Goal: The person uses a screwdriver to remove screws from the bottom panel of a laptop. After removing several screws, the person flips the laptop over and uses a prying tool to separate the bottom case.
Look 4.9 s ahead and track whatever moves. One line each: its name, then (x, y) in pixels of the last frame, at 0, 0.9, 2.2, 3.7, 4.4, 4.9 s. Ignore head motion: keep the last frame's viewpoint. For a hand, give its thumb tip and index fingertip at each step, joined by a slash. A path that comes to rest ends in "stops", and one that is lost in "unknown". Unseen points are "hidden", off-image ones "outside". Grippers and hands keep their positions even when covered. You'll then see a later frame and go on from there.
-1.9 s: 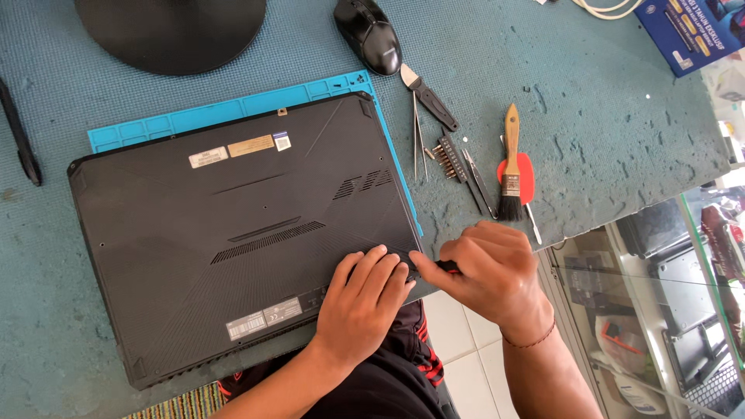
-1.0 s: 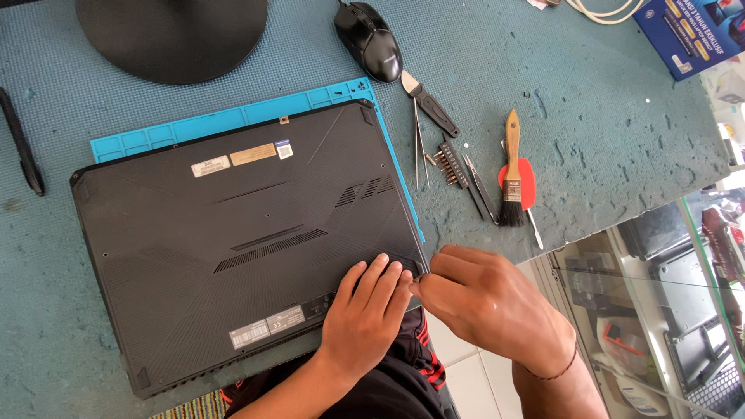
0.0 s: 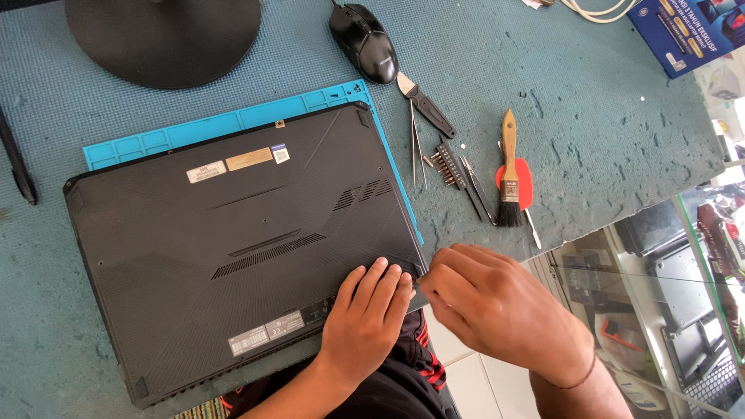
right hand: (428, 283)/(448, 298) (424, 271)/(445, 280) (430, 279)/(431, 276) (426, 268)/(451, 289) (439, 282)/(424, 280) (438, 284)/(419, 286)

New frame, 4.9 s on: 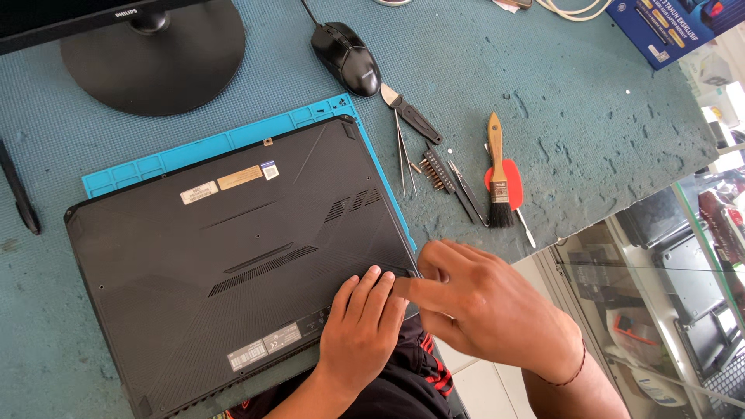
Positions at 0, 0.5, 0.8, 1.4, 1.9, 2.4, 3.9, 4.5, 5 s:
black screwdriver with brass-coloured tip: hidden hidden hidden hidden (417, 282) (439, 275) (414, 226) (411, 223) (404, 234)
left hand: (404, 294)/(396, 299) (406, 294)/(400, 287) (406, 293)/(399, 293) (406, 293)/(399, 289) (408, 294)/(400, 288) (407, 295)/(400, 289) (301, 228)/(313, 226) (299, 114)/(299, 108) (261, 205)/(261, 179)
right hand: (425, 289)/(406, 292) (425, 283)/(409, 280) (405, 286)/(414, 276) (409, 279)/(413, 272) (423, 281)/(414, 271) (440, 272)/(431, 255) (431, 209)/(437, 206) (426, 208)/(432, 206) (422, 211)/(427, 206)

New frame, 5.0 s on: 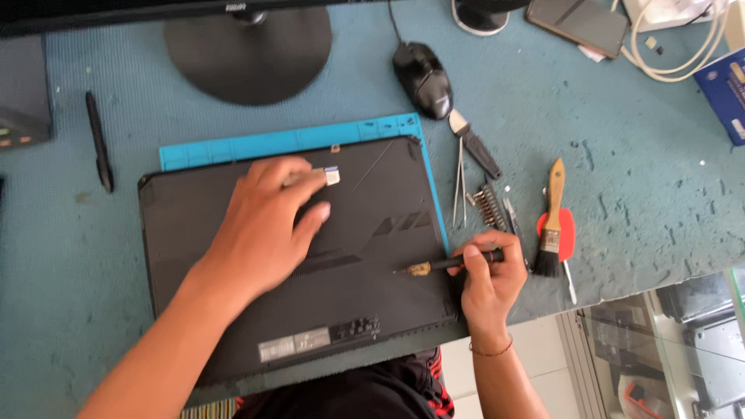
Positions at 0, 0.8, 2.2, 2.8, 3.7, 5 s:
black screwdriver with brass-coloured tip: (449, 263) (404, 343) (369, 359) (364, 356) hidden (385, 352)
left hand: (322, 209)/(325, 183) (373, 346)/(359, 327) (373, 347)/(360, 329) (371, 349)/(361, 329) (372, 351)/(360, 328) (366, 350)/(360, 327)
right hand: (473, 245)/(478, 241) (402, 332)/(399, 330) (386, 358)/(409, 386) (380, 350)/(376, 360) (361, 352)/(371, 353) (379, 353)/(367, 365)

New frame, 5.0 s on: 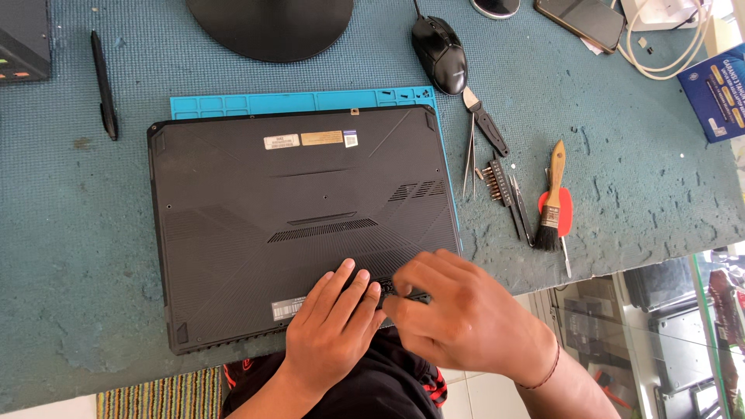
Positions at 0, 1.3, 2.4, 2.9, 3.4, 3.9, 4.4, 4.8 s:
black screwdriver with brass-coloured tip: (414, 297) hidden (423, 297) (423, 296) (425, 294) (395, 306) (394, 305) (402, 302)
right hand: (408, 298)/(397, 309) (380, 297)/(409, 301) (402, 292)/(410, 306) (400, 297)/(399, 307) (403, 295)/(399, 301) (400, 294)/(397, 299) (408, 291)/(395, 298) (398, 288)/(407, 297)

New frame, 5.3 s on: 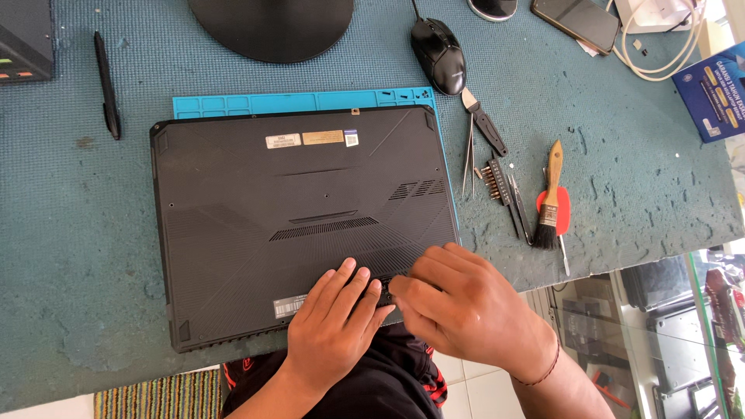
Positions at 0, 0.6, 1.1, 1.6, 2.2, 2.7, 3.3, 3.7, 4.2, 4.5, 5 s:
black screwdriver with brass-coloured tip: (413, 293) (424, 289) (427, 289) (398, 298) (447, 261) (444, 250) (458, 225) (455, 223) (457, 224) (457, 236) (419, 241)
small black screw: hidden hidden hidden hidden hidden (391, 269) (382, 95) stops
left hand: (391, 304)/(377, 286) (392, 302)/(377, 286) (392, 303)/(378, 285) (392, 303)/(378, 286) (394, 297)/(378, 279) (388, 272)/(384, 272) (376, 95)/(381, 94) (373, 95)/(382, 90) (363, 85)/(380, 84) (324, 139)/(339, 118) (211, 299)/(197, 273)
right hand: (400, 285)/(406, 292) (412, 291)/(397, 296) (405, 289)/(400, 293) (409, 287)/(402, 287) (454, 245)/(462, 234) (455, 233)/(464, 227) (477, 213)/(484, 217) (474, 213)/(481, 216) (474, 212)/(481, 216) (476, 218)/(482, 222) (423, 231)/(442, 230)

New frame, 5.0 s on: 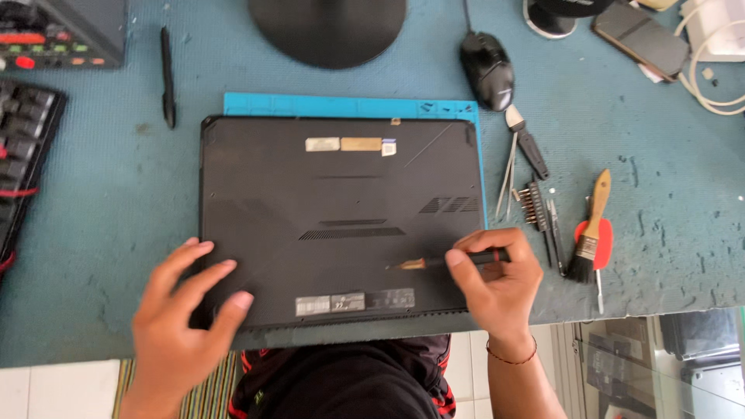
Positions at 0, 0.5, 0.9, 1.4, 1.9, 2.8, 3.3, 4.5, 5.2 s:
black screwdriver with brass-coloured tip: (448, 261) (354, 306) (383, 280) (251, 306) (222, 318) (170, 336) (155, 344) hidden hidden
left hand: (241, 291)/(230, 265) (313, 329)/(274, 298) (148, 348)/(181, 297) (227, 334)/(215, 320) (226, 335)/(216, 321) (220, 329)/(207, 309) (230, 330)/(214, 309) (222, 322)/(212, 309) (227, 328)/(214, 309)
right hand: (454, 250)/(474, 252) (333, 306)/(352, 301) (389, 257)/(405, 253) (235, 302)/(250, 294) (200, 315)/(218, 311) (163, 339)/(209, 353) (157, 347)/(190, 361) (159, 339)/(164, 357) (148, 353)/(181, 328)

